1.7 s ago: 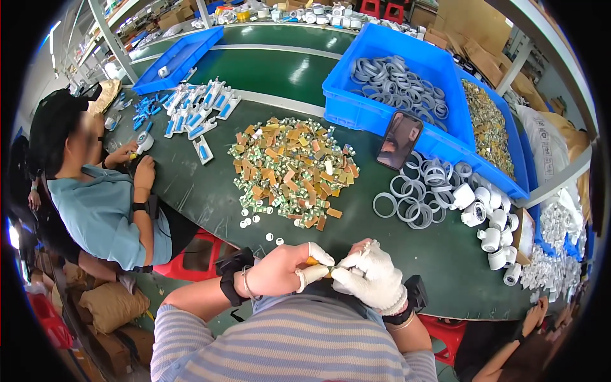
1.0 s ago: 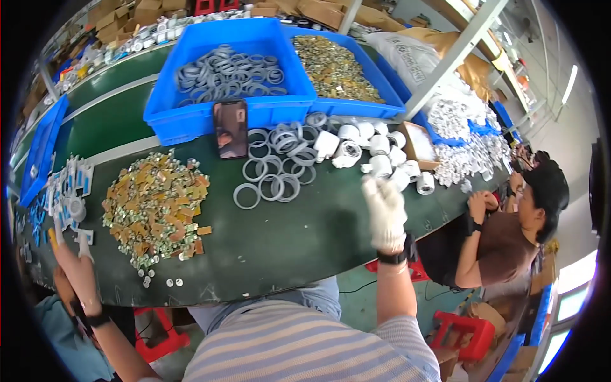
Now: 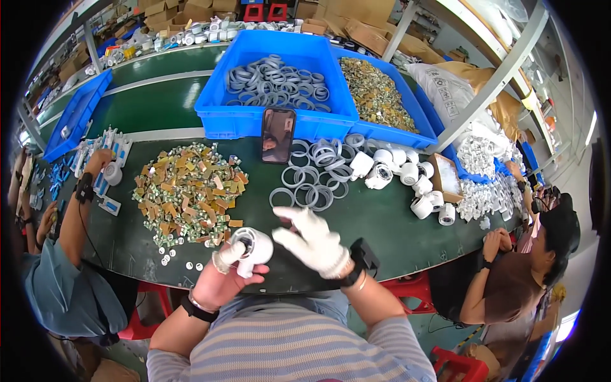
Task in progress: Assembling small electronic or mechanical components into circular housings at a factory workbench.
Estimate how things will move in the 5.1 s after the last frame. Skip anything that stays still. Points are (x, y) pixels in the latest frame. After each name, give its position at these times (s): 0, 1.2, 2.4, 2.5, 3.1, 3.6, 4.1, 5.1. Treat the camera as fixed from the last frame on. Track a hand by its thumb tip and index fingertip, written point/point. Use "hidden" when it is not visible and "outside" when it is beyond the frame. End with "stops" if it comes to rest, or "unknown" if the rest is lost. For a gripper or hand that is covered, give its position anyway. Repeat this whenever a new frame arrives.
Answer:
white round housing: (252, 248) (258, 267) (261, 247) (261, 247) (270, 258) (298, 259) (312, 244) (295, 281)
grey plastic ring: (282, 199) (281, 260) (269, 262) (269, 262) (278, 269) (305, 263) (314, 242) hidden
small circuit board: hidden hidden hidden hidden hidden hidden (238, 219) (274, 272)
left hand: (238, 246)/(254, 240) (258, 291)/(275, 260) (272, 291)/(254, 228) (272, 291)/(253, 227) (283, 290)/(279, 250) (259, 277)/(252, 240) (229, 228)/(233, 217) (272, 278)/(275, 265)
right hand: (278, 239)/(280, 210) (294, 269)/(299, 267) (290, 270)/(280, 259) (290, 270)/(280, 259) (274, 271)/(280, 238) (298, 245)/(302, 246) (305, 268)/(307, 260) (287, 274)/(288, 271)

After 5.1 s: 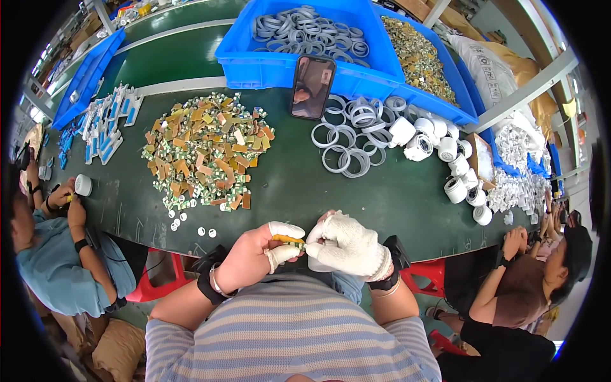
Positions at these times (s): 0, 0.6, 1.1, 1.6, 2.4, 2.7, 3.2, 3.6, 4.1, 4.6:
white round housing: (322, 262) (321, 258) (319, 257) (320, 256) (317, 255) (316, 257) (316, 255) (299, 269) (117, 161) (77, 191)
left hand: (294, 252)/(298, 237) (295, 256)/(296, 241) (296, 253)/(299, 240) (293, 254)/(296, 240) (292, 254)/(294, 240) (290, 255)/(292, 242) (292, 255)/(293, 242) (284, 251)/(287, 239) (122, 174)/(107, 152) (256, 234)/(245, 203)
right hand: (311, 249)/(313, 246) (312, 251)/(315, 247) (314, 246)/(315, 246) (309, 252)/(312, 248) (311, 249)/(314, 250) (309, 250)/(311, 251) (306, 250)/(310, 245) (298, 257)/(299, 244) (347, 222)/(348, 209) (432, 208)/(456, 201)

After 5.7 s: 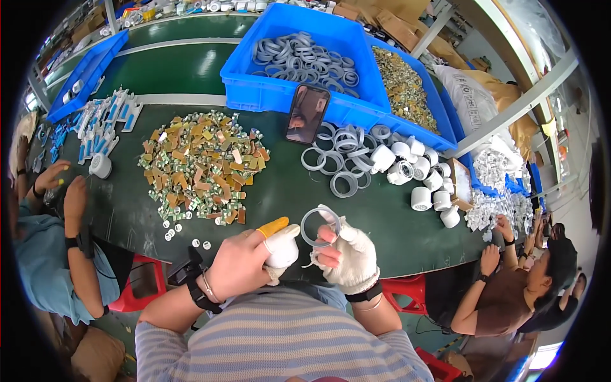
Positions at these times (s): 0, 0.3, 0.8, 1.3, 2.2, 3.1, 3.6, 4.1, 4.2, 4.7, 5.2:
white round housing: (281, 249) (272, 260) (280, 233) (281, 235) (288, 259) (339, 238) (339, 237) (317, 252) (308, 265) (315, 260) (316, 257)
grey plastic ring: (320, 227) (301, 243) (290, 252) (287, 254) (291, 265) (344, 236) (341, 235) hidden hidden hidden hidden
small circuit board: hidden hidden hidden hidden hidden hidden (209, 225) (280, 240) (283, 241) (291, 254) (291, 260)
left hand: (272, 268)/(292, 229) (269, 278)/(286, 247) (281, 269)/(272, 206) (289, 276)/(271, 207) (299, 283)/(297, 241) (214, 230)/(200, 224) (215, 235)/(203, 230) (275, 248)/(271, 233) (279, 251)/(278, 237) (285, 264)/(285, 250) (284, 269)/(286, 254)
right hand: (350, 225)/(323, 210) (318, 254)/(322, 220) (306, 259)/(306, 246) (303, 263)/(301, 250) (281, 248)/(287, 236) (367, 231)/(365, 225) (321, 269)/(323, 260) (325, 251)/(328, 245) (313, 254)/(313, 247) (302, 258)/(305, 255) (303, 263)/(304, 256)

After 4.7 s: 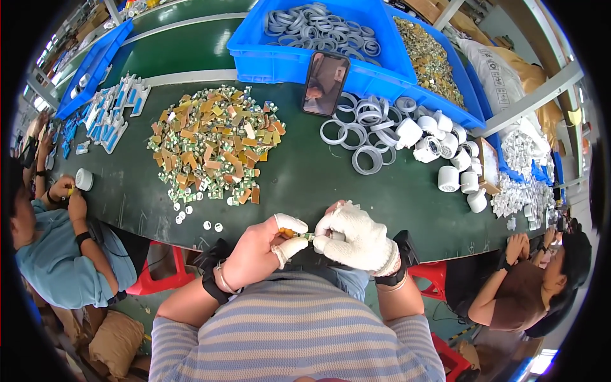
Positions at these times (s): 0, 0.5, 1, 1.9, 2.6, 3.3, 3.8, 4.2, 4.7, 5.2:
white round housing: (333, 244) (334, 241) (325, 243) (122, 151) (106, 148) stops
white round housing: (448, 179) (448, 179) (448, 179) (448, 179) (370, 209) (270, 230) (274, 236) (296, 239) (288, 255) (273, 205)
grey plastic ring: (367, 159) (367, 159) (367, 159) (367, 159) (367, 159) (367, 164) (334, 220) (317, 208) (306, 244) (308, 218)
left hand: (301, 247)/(301, 231) (300, 252)/(303, 236) (299, 251)/(303, 239) (126, 164)/(114, 144) (288, 235)/(295, 210) (259, 224)/(268, 204) (269, 237)/(277, 211) (298, 263)/(308, 213) (278, 280)/(295, 219) (267, 208)/(267, 180)
right hand: (320, 241)/(323, 238) (320, 246)/(322, 239) (312, 250)/(317, 242) (343, 222)/(341, 212) (356, 227)/(383, 188) (378, 184)/(378, 174) (354, 218)/(347, 218) (345, 217)/(335, 208) (328, 285)/(318, 269) (321, 248)/(313, 237)

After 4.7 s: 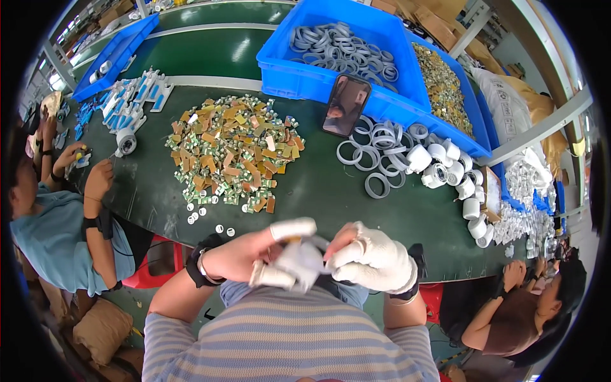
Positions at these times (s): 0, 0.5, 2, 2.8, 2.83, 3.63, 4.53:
white round housing: (299, 265) (289, 217) (304, 231) (312, 247) (315, 249) (359, 232) (315, 265)
grey plastic ring: (320, 254) (324, 231) (311, 247) (316, 255) (318, 258) (362, 232) hidden
left hand: (287, 286)/(309, 231) (284, 219)/(285, 192) (303, 274)/(297, 204) (315, 277)/(322, 231) (316, 278)/(324, 234) (252, 202)/(254, 195) (296, 237)/(301, 222)
right hand: (335, 295)/(328, 278) (330, 260)/(326, 249) (329, 253)/(328, 242) (316, 254)/(330, 219) (312, 257)/(324, 222) (361, 209)/(369, 206) (317, 252)/(320, 244)

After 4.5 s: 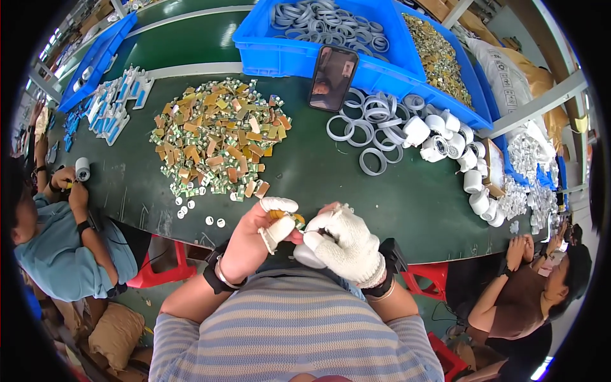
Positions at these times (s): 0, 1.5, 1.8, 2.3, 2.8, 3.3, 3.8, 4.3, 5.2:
white round housing: (310, 253) (317, 249) (305, 241) (319, 251) (324, 250) (309, 262) (310, 260) (304, 265) (102, 144)
small circuit board: (298, 222) (308, 218) (299, 221) (307, 233) (307, 237) (309, 237) (302, 232) (299, 244) hidden
left hand: (288, 224)/(292, 207) (301, 231)/(303, 215) (291, 230)/(294, 213) (299, 244)/(302, 228) (298, 247)/(298, 232) (304, 244)/(306, 232) (297, 236)/(298, 225) (293, 247)/(293, 235) (228, 215)/(207, 185)
right hand: (311, 238)/(313, 230) (322, 230)/(322, 224) (312, 235)/(315, 230) (319, 238)/(321, 231) (315, 241)/(318, 233) (316, 248)/(321, 240) (308, 240)/(311, 236) (301, 250)/(304, 246) (424, 199)/(429, 190)

